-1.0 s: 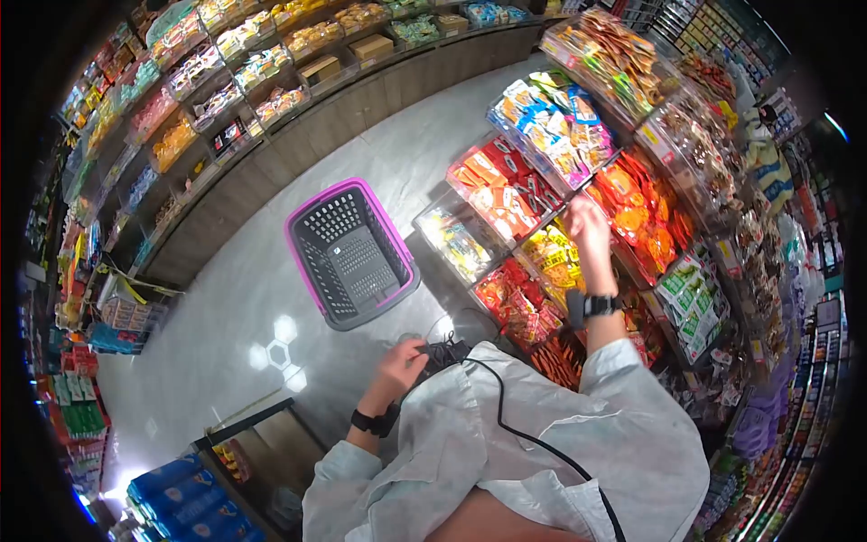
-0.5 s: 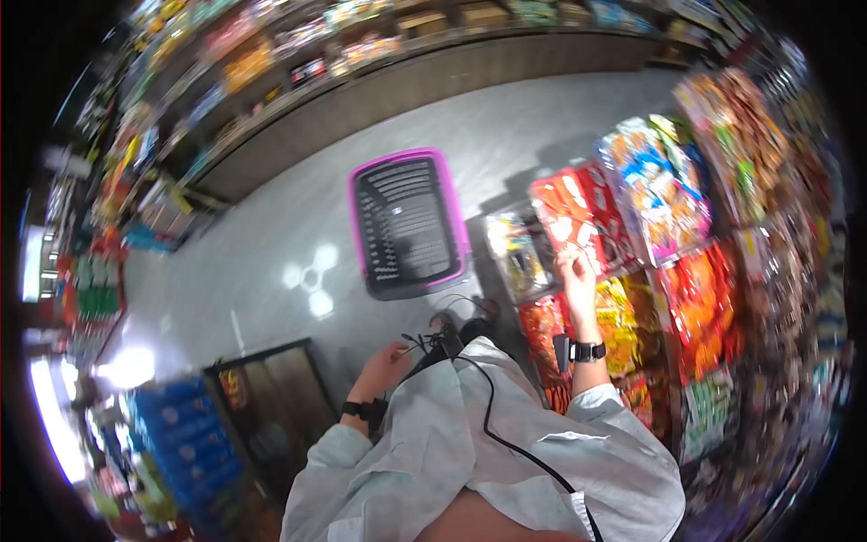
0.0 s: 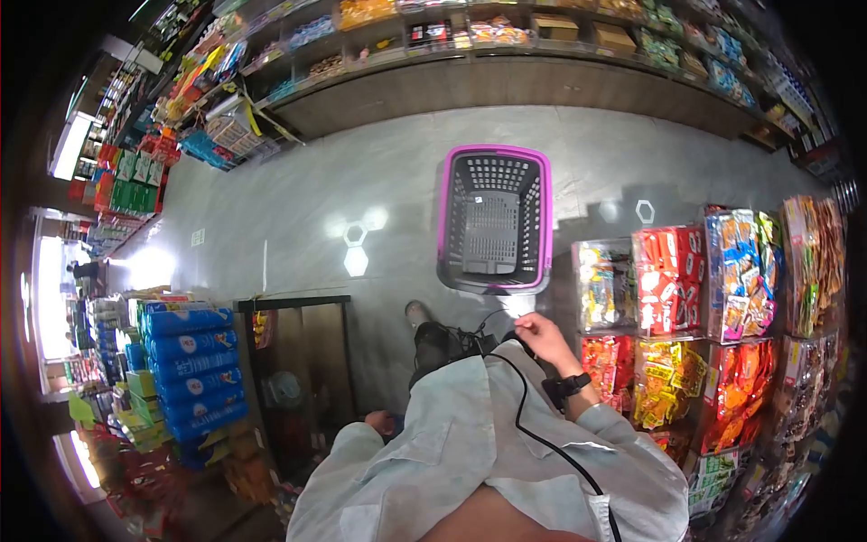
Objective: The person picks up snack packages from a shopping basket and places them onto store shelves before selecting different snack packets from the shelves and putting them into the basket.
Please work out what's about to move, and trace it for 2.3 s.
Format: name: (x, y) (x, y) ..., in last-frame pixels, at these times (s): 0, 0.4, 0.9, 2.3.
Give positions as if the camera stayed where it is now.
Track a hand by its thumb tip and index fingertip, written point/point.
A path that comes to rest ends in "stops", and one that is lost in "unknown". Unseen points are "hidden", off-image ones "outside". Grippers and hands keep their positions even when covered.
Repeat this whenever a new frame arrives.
left hand: (393, 421)/(391, 421) (344, 347)/(346, 347) (318, 304)/(323, 306) (365, 55)/(366, 64)
right hand: (518, 330)/(518, 325) (480, 304)/(481, 302) (441, 295)/(444, 299) (434, 91)/(437, 102)

